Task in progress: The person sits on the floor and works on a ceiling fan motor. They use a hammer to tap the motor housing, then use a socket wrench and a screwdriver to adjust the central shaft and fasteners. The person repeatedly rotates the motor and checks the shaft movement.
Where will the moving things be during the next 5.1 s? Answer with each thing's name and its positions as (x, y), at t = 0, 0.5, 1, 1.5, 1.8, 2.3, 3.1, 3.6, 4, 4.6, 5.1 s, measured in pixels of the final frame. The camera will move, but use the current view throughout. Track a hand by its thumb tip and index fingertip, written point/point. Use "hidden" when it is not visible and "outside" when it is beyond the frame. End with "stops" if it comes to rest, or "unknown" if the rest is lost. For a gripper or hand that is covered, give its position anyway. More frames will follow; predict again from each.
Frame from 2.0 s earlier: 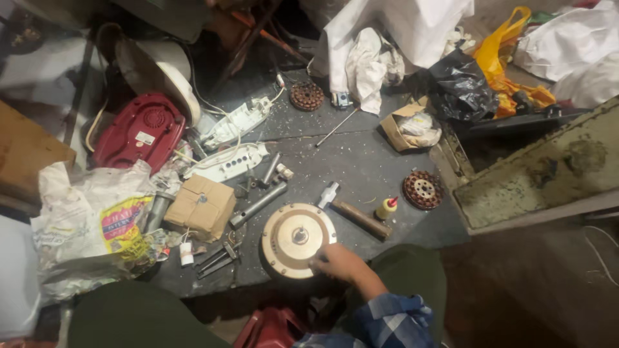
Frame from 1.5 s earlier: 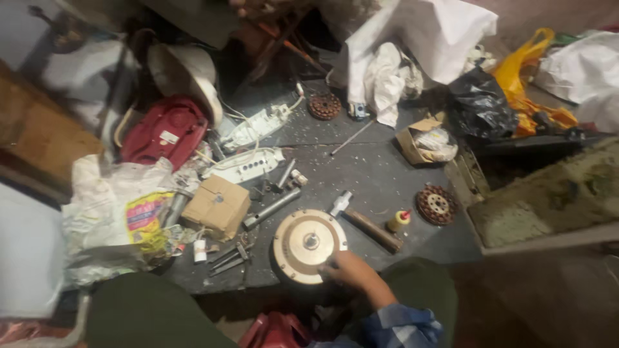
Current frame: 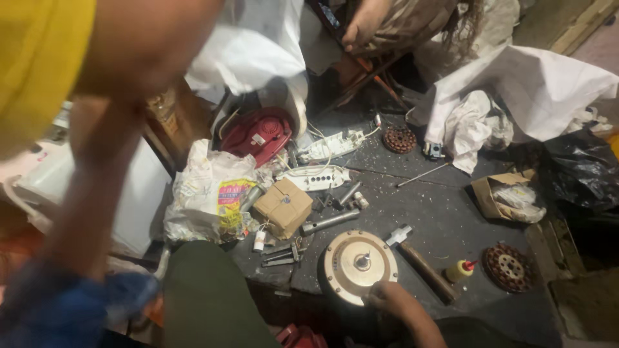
round cream ceiling fan motor: (360, 267) (360, 269) (358, 263) (362, 265) (364, 266) (366, 267) (370, 275) (376, 278) stops
long yellow-handled screwdriver: hidden hidden (440, 294) (423, 292) (427, 299) (424, 298) (435, 315) outside (483, 343) outside outside
left hand: (142, 94)/(138, 85) (297, 276)/(298, 254) (373, 290)/(380, 276) (368, 311)/(380, 299) (373, 311)/(384, 303) (377, 314)/(387, 305) (383, 277)/(380, 245) (392, 288)/(386, 247) (391, 285)/(384, 246) (388, 282)/(380, 245) (391, 290)/(386, 249)
right hand: (367, 296)/(372, 298) (431, 264)/(433, 252) (466, 305)/(467, 272) (439, 280)/(478, 272) (443, 283)/(481, 282) (441, 290)/(477, 284) (480, 341)/(438, 306) outside outside/(494, 342) outside outside

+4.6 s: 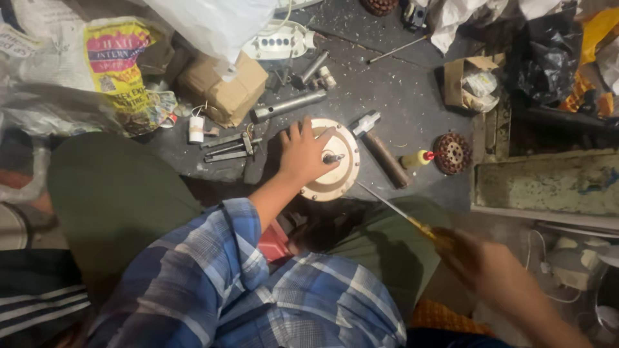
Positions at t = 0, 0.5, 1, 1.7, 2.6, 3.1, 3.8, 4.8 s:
long yellow-handled screwdriver: (418, 225) (401, 251) (394, 256) (400, 250) (408, 223) (417, 227) (402, 237) (408, 222)
left hand: (337, 165)/(333, 129) (339, 172)/(339, 133) (340, 172)/(342, 132) (340, 172)/(345, 133) (342, 172)/(344, 133) (345, 169)/(333, 130) (343, 156)/(330, 117) (346, 160)/(338, 124)
right hand: (443, 253)/(436, 229) (434, 296)/(415, 257) (416, 294)/(409, 262) (424, 295)/(412, 252) (460, 261)/(429, 220) (437, 254)/(424, 222) (431, 278)/(410, 230) (463, 263)/(427, 221)

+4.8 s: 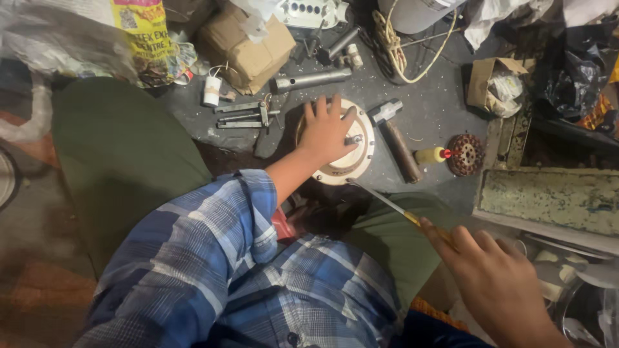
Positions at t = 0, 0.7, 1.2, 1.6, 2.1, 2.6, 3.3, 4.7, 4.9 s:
long yellow-handled screwdriver: (411, 217) (409, 218) (397, 214) (402, 226) (406, 225) (413, 219) (406, 225) (402, 213) (397, 208)
left hand: (354, 147)/(352, 110) (354, 147)/(351, 110) (340, 157)/(352, 120) (341, 152)/(350, 119) (348, 158)/(355, 120) (350, 155)/(354, 120) (351, 137)/(348, 92) (352, 140)/(347, 104) (354, 139)/(348, 104)
right hand: (459, 263)/(431, 218) (453, 262)/(423, 215) (458, 266)/(412, 217) (426, 256)/(421, 230) (461, 267)/(419, 239) (443, 250)/(434, 221) (463, 286)/(421, 236) (456, 255)/(413, 215) (447, 250)/(416, 220)

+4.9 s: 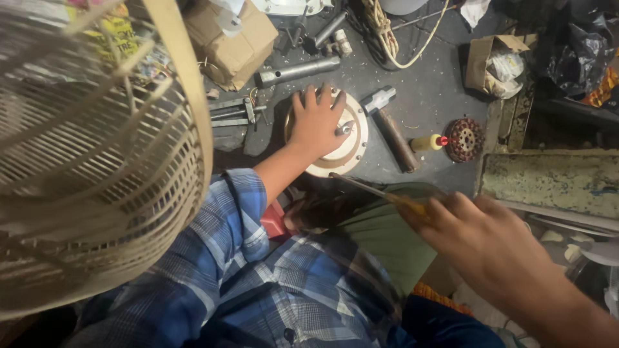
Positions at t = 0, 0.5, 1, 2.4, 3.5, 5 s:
long yellow-handled screwdriver: (395, 199) (401, 196) (403, 193) (402, 208) (404, 209) (409, 206)
left hand: (349, 129)/(342, 93) (349, 130)/(343, 93) (350, 129)/(343, 94) (348, 135)/(350, 99) (353, 140)/(354, 102) (339, 133)/(328, 96)
right hand: (446, 240)/(414, 211) (460, 233)/(421, 204) (465, 229)/(415, 190) (436, 232)/(426, 208) (445, 244)/(426, 213) (426, 219)/(415, 200)

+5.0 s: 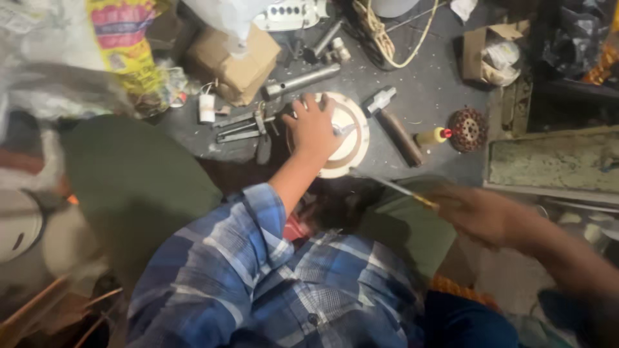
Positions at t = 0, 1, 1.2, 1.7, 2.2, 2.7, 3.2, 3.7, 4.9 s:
long yellow-handled screwdriver: (420, 199) (419, 173) (411, 181) (414, 182) (413, 183) (411, 182) (419, 184) (415, 182) (416, 175)
left hand: (344, 135)/(330, 100) (347, 137)/(325, 90) (350, 134)/(335, 94) (350, 130)/(343, 97) (349, 135)/(353, 105) (348, 135)/(347, 104) (348, 133)/(350, 99) (347, 134)/(348, 101) (338, 140)/(341, 105)
right hand: (438, 210)/(426, 192) (506, 179)/(499, 165) (505, 200)/(489, 177) (512, 195)/(494, 176) (499, 195)/(488, 179) (485, 197)/(472, 184) (476, 203)/(476, 178) (497, 201)/(482, 185) (487, 188)/(468, 189)

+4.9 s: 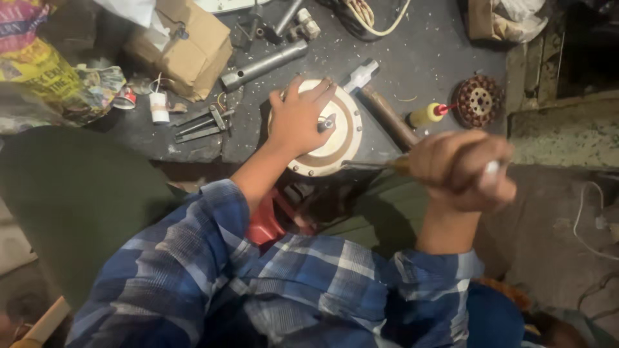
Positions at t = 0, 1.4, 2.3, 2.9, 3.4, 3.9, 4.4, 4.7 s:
round cream ceiling fan motor: (315, 128) (322, 114) (323, 114) (323, 116) (323, 120) (326, 126) (337, 133) (335, 136)
long yellow-handled screwdriver: (400, 165) (413, 171) (416, 173) (420, 170) (412, 158) (420, 174) (449, 191) (457, 197)
left hand: (331, 126)/(331, 87) (340, 108)/(322, 77) (339, 109)/(319, 78) (338, 112)/(318, 81) (342, 121)/(327, 82) (346, 129)/(346, 93) (358, 146)/(360, 101) (358, 147)/(361, 106)
right hand: (487, 178)/(465, 179) (518, 190)/(494, 183) (523, 194)/(502, 181) (532, 191)/(511, 182) (483, 149)/(473, 149) (481, 201)/(435, 174) (528, 224)/(464, 197) (519, 236)/(474, 195)

